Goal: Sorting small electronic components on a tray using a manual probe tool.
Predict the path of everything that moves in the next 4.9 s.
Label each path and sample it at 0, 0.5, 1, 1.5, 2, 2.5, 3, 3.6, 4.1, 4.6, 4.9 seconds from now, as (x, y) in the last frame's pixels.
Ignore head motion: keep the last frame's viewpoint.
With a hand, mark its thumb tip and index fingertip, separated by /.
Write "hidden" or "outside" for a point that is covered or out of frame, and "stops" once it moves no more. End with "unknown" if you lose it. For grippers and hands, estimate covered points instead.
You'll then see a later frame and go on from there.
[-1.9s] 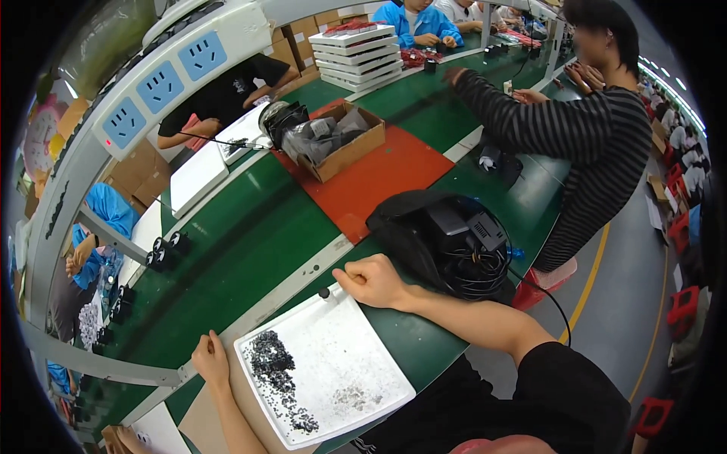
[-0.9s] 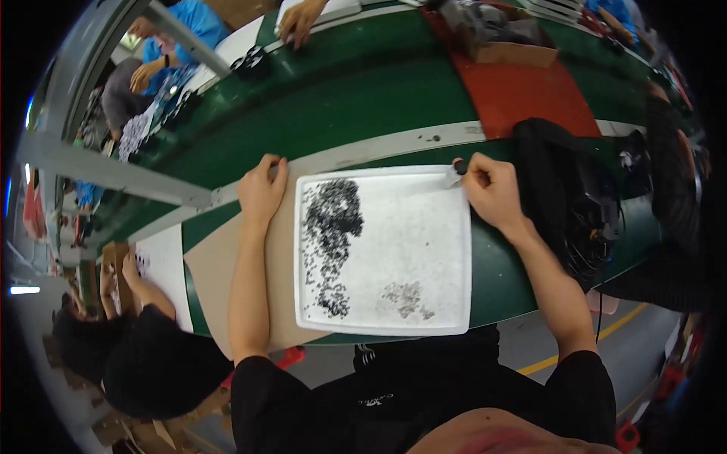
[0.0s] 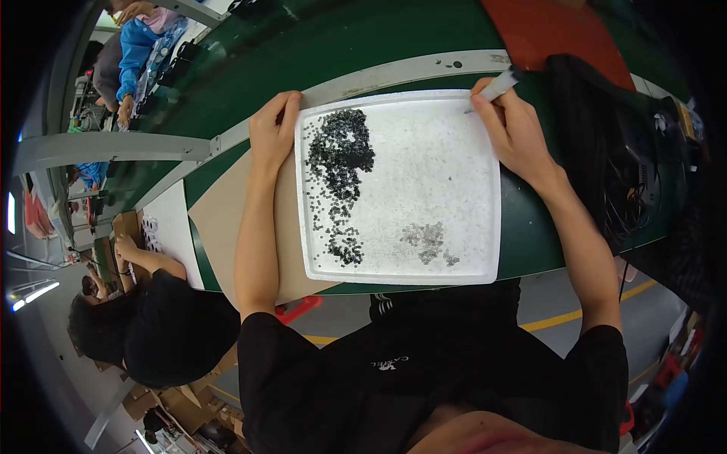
white probe tool with metal tip: (495, 89) (516, 62) (505, 78) (483, 154) (470, 177) (469, 211) (441, 191) (412, 199) (418, 194) (417, 148) (423, 113)
black cylindrical motor housing: outside outside outside (242, 105) hidden hidden hidden hidden hidden (272, 94) (394, 66)
left hand: (295, 94)/(297, 95) (289, 78)/(282, 83) (259, 3)/(247, 1) (250, 85)/(231, 80) (265, 94)/(248, 80) (269, 92)/(252, 75) (269, 91)/(252, 75) (276, 91)/(258, 75) (277, 87)/(260, 70) (241, 58)/(267, 68) (329, 18)/(346, 43)
right hand: (476, 98)/(474, 89) (485, 60)/(482, 52) (470, 70)/(470, 67) (433, 150)/(449, 154) (423, 182)/(459, 193) (419, 195)/(448, 206) (417, 188)/(422, 189) (391, 208)/(384, 189) (392, 200)/(390, 189) (407, 164)/(395, 137) (424, 130)/(423, 97)

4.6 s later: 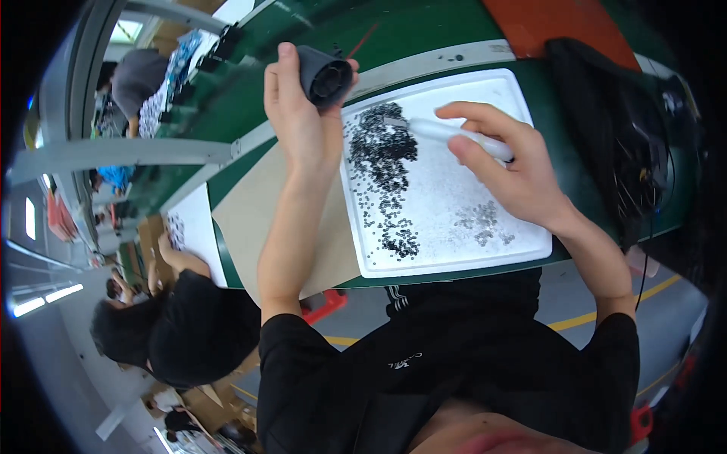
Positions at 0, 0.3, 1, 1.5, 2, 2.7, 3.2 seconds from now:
white probe tool with metal tip: (460, 137) (478, 103) (478, 80) (495, 49) (495, 50) (484, 63) (541, 83)
black cylindrical motor housing: (325, 77) (424, 52) (482, 46) (476, 23) hidden hidden hidden
black cylindrical motor housing: hidden outside outside outside outside outside (312, 17)
left hand: (282, 49)/(308, 60) (374, 9)/(389, 34) outside/(422, 24) outside unknown
right hand: (455, 151)/(442, 125) (471, 116)/(467, 86) (472, 97)/(478, 79) (507, 53)/(475, 62) (507, 55)/(477, 64) (500, 72)/(474, 74) (519, 60)/(512, 70)

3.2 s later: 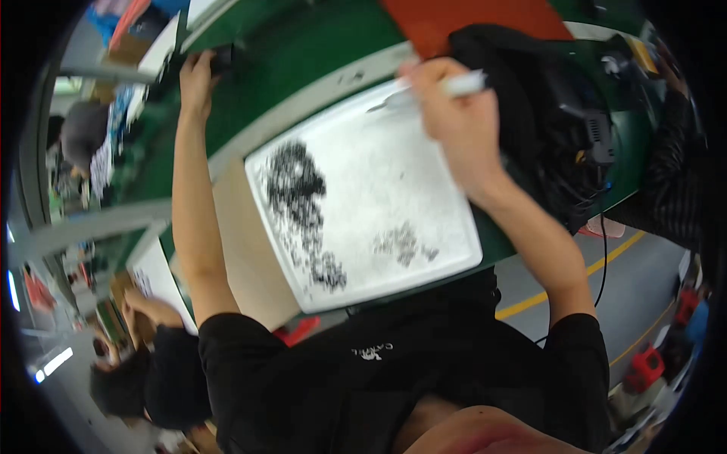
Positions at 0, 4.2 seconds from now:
white probe tool with metal tip: (437, 91) (370, 254)
left hand: (208, 49)/(215, 52) (206, 132)/(194, 129)
right hand: (406, 72)/(402, 84) (361, 263)/(347, 254)

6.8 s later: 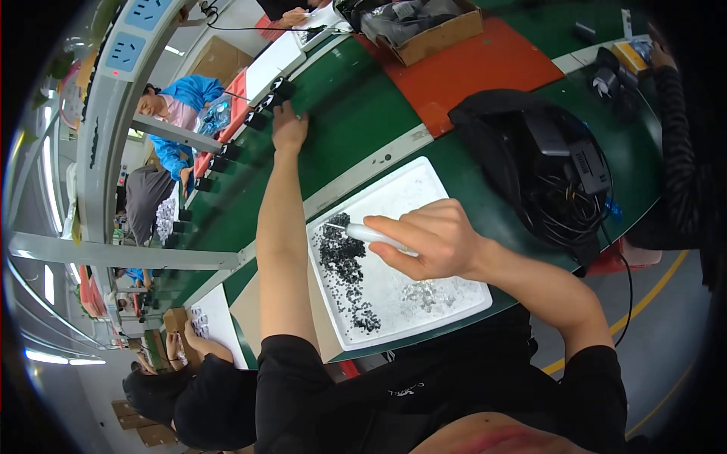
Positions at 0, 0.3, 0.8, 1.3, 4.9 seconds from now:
white probe tool with metal tip: (381, 238) (381, 240) (421, 197) (434, 240) (381, 272)
left hand: (309, 112)/(292, 100) (281, 107)/(267, 103) (256, 162)/(253, 162) (268, 227)/(254, 219) unknown
right hand: (379, 242)/(370, 219) (382, 243)/(373, 221) (402, 206)/(393, 188) (408, 243)/(426, 249) (379, 283)/(373, 274)

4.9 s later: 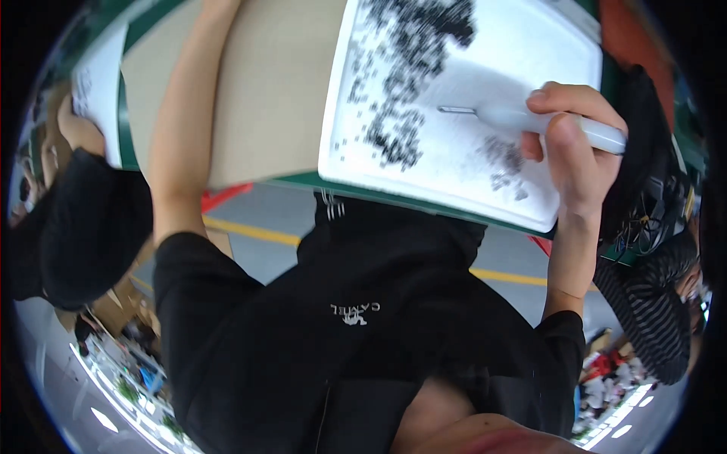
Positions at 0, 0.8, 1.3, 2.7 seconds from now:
white probe tool with metal tip: (545, 124) (561, 26) (590, 33) (571, 49)
black cylindrical motor housing: hidden (616, 30) (653, 53) hidden
right hand: (522, 130)/(516, 108) (555, 52)/(568, 29) (592, 40)/(579, 17) (557, 60)/(575, 36)

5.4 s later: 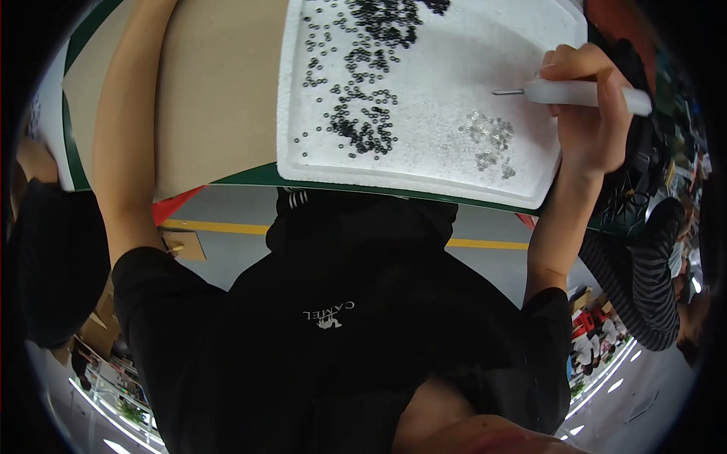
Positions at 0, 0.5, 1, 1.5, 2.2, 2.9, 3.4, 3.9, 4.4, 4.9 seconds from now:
white probe tool with metal tip: (579, 94) (504, 92) (540, 79) (597, 48) (602, 18) (644, 70) (625, 64) (616, 42) (611, 98) (571, 98)
right hand: (589, 73)/(562, 86) (476, 86)/(462, 57) (510, 80)/(500, 51) (580, 46)/(594, 15) (588, 31)/(614, 21) (645, 69)/(653, 52) (616, 58)/(640, 49) (595, 58)/(628, 50) (608, 65)/(595, 58) (528, 65)/(559, 103)

